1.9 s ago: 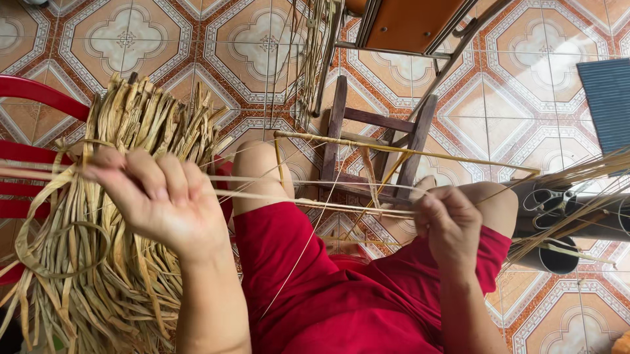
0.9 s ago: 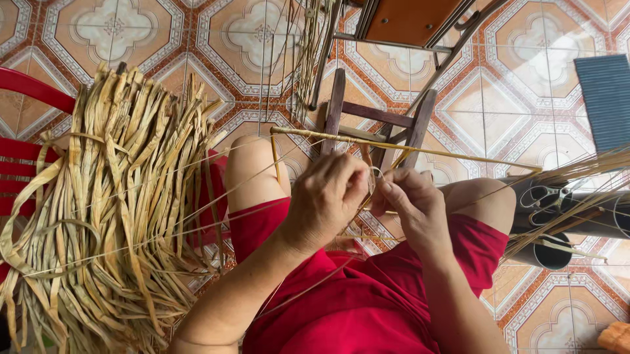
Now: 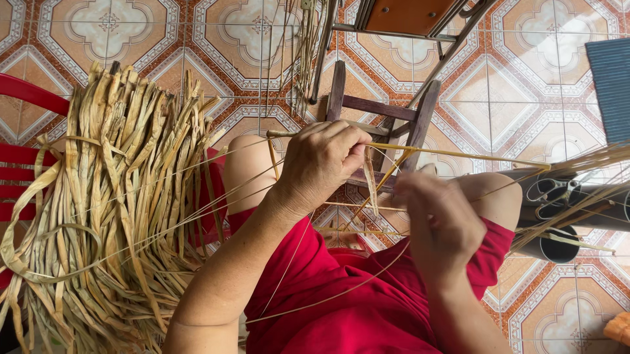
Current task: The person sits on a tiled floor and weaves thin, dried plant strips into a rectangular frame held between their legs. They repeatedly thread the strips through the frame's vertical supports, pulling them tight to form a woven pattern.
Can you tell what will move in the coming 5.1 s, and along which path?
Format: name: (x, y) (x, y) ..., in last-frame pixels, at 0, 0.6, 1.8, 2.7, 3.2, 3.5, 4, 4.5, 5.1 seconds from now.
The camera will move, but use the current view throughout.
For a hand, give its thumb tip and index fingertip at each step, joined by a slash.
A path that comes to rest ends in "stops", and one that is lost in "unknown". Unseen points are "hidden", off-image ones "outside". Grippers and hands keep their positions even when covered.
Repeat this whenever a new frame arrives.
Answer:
yellow rectangular wire frame: (394, 165) (397, 174) (396, 171) (396, 172) (398, 173) (401, 176) (394, 175) (397, 171) (391, 172)
flat dried plant strip: (371, 182) (432, 189) (426, 111) (389, 176) (410, 193) (427, 185) (401, 167) (381, 194) (414, 167)
thin pale reed: (399, 256) (385, 259) (382, 258) (297, 252) (288, 237) (286, 241) (284, 247) stops
left hand: (361, 144)/(361, 141) (370, 154)/(374, 143) (375, 154)/(384, 142) (385, 157)/(377, 157) (384, 157)/(382, 152) (387, 162)/(390, 151) (392, 160)/(389, 157) (388, 162)/(380, 161) (392, 158)/(392, 151)
right hand: (405, 181)/(404, 172) (436, 146)/(405, 148) (406, 107)/(410, 104) (386, 185)/(400, 169) (424, 203)/(410, 214) (457, 173)/(447, 179) (398, 193)/(399, 172) (378, 188)/(384, 180) (438, 132)/(441, 118)

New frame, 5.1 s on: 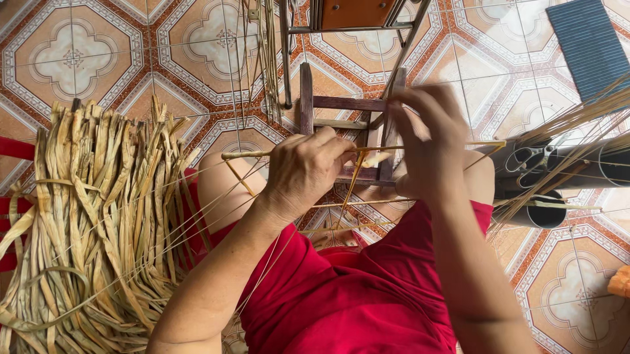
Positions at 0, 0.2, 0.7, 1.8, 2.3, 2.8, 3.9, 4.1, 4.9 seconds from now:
flat dried plant strip: (376, 159) (352, 183) (347, 177) (358, 169) stops
thin pale reed: (271, 258) (283, 250) (283, 239) stops
thin pale reed: hidden hidden hidden (586, 187) (382, 183) (167, 260) (289, 147) (297, 211) (363, 222)
left hand: (352, 154)/(349, 147) (354, 155)/(347, 157) (351, 164)/(351, 154) (367, 160)/(370, 134) (392, 172)/(408, 158) (62, 223)/(103, 189) (263, 125)/(304, 117) (257, 124)/(295, 134) (201, 275)/(233, 271)
right hand: (391, 122)/(391, 108) (362, 184)/(365, 167) (357, 191)/(353, 199) (579, 185)/(577, 185) (433, 248)/(442, 232) (451, 234)/(426, 240) (323, 221)/(319, 240) (325, 215)/(325, 231) (461, 160)/(449, 161)

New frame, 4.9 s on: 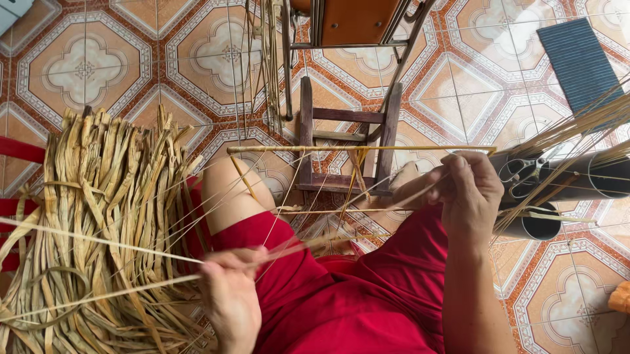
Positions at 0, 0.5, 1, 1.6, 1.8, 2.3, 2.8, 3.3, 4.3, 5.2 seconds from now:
flat dried plant strip: (359, 175) (359, 175) (359, 175) (362, 183) (361, 174) (361, 193) (383, 101) (361, 173) (380, 176) (388, 138)
thin pale reed: (364, 218) (406, 258) (420, 241) (398, 268) (394, 256) (402, 258) (409, 252) (387, 255) (405, 260) (398, 256)
left hand: (208, 267)/(238, 265) (346, 208)/(349, 193) (357, 155)/(354, 148) (352, 145)/(350, 141) (352, 145)/(350, 142) (354, 145)/(351, 141) (353, 153)/(366, 143) (350, 151)/(350, 147) (360, 160)/(360, 155) (371, 155)/(368, 151)
right hand: (458, 160)/(447, 161) (372, 191)/(371, 184) (395, 161)/(399, 158) (371, 186)/(378, 173) (360, 180)/(366, 169) (360, 197)/(360, 199) (427, 133)/(404, 119) (368, 176)/(369, 166) (387, 191)/(388, 179) (379, 179)/(393, 153)

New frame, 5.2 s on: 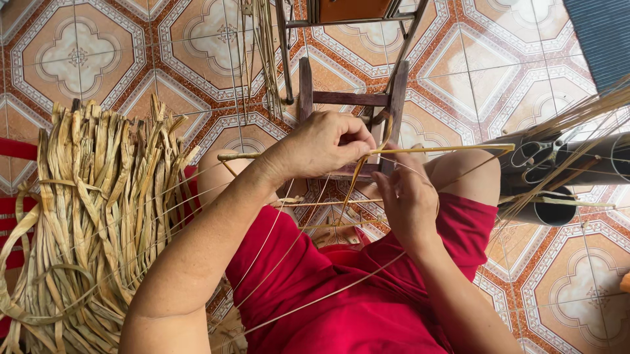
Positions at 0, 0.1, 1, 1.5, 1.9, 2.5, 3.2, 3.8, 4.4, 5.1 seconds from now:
flat dried plant strip: (388, 130) (391, 157) (376, 104) (400, 152) (391, 172) (385, 112) (389, 171) (422, 138) (421, 163) (397, 173)
thin pale reed: (399, 257) (396, 256) (411, 256) (395, 255) (408, 258) (409, 258) (396, 280) (353, 276) (353, 276) (348, 277)
left hand: (369, 151)/(366, 147) (366, 155)/(364, 147) (375, 137)/(363, 141) (382, 142)/(363, 149) (376, 151)/(379, 143) (390, 139)/(373, 133) (383, 158)/(382, 149) (378, 152)/(387, 135) (380, 150)/(390, 136) (368, 149)/(382, 132)
right hand: (378, 175)/(392, 148) (383, 172)/(393, 160) (434, 145)/(411, 145) (373, 158)/(388, 130) (400, 170)/(383, 182) (416, 181)/(414, 170) (385, 171)/(387, 160) (437, 145)/(406, 136) (434, 146)/(414, 145) (403, 174)/(386, 180)

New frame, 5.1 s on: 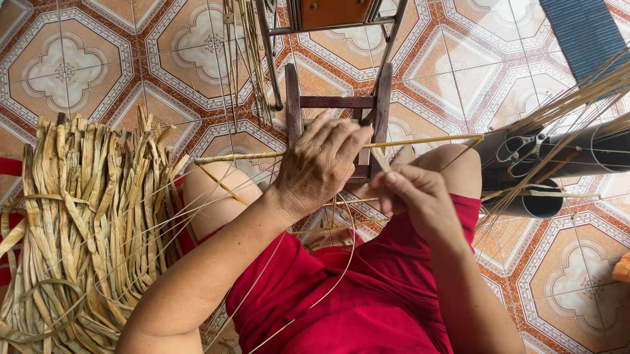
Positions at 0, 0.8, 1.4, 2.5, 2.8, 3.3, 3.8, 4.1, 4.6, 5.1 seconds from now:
flat dried plant strip: (385, 169) (365, 159) (375, 178) (356, 159) (350, 154) stops
thin pale reed: (343, 275) (290, 269) (300, 253) (309, 268) stops
thin pale reed: hidden hidden hidden (586, 164) (376, 131) (219, 253) (287, 159) (309, 176) (294, 195) (333, 208)
left hand: (354, 147)/(367, 129) (353, 152)/(371, 137) (367, 144)/(368, 142) (401, 145)/(421, 104) (450, 151)/(461, 130) (131, 171)/(161, 150) (291, 176)/(313, 153) (312, 190)/(334, 176) (173, 180)/(181, 173) (226, 214)/(237, 210)
right hand: (392, 170)/(375, 177) (371, 158)/(362, 155) (503, 157)/(490, 151) (580, 164)/(579, 162) (446, 188)/(447, 177) (516, 188)/(524, 171) (327, 208)/(326, 188) (330, 195)/(331, 189) (374, 212)/(375, 208) (435, 176)/(433, 167)

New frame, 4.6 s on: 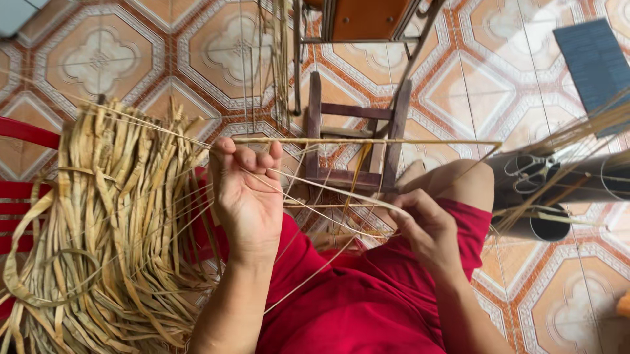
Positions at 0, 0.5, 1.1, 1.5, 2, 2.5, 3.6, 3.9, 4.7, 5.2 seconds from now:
yellow rectangular wire frame: (361, 162) (361, 162) (361, 162) (361, 162) (364, 164) (362, 167) (362, 168) (364, 169) (361, 169) (354, 173)
flat dried plant strip: (380, 155) (380, 155) (380, 155) (380, 155) (392, 163) (404, 170) (399, 172) (422, 165) (411, 163) (413, 132)
thin pale reed: (325, 187) (359, 203) (363, 200) (397, 188) (417, 245) (413, 248) (340, 252) (330, 252) stops
left hand: (225, 157)/(232, 152) (262, 196)/(272, 194) (338, 267)/(339, 240) (402, 184)/(397, 175) (399, 149)/(399, 137) (405, 148)/(404, 142) (403, 149)/(403, 145) (403, 150)/(404, 145) (409, 149)/(400, 148) (412, 149)/(406, 143)
right hand: (395, 214)/(395, 210) (457, 185)/(455, 176) (432, 175)/(430, 171) (412, 180)/(409, 175) (425, 159)/(430, 154) (416, 152)/(434, 150) (403, 184)/(402, 172) (428, 173)/(428, 163) (405, 169)/(421, 158) (424, 127)/(425, 122)

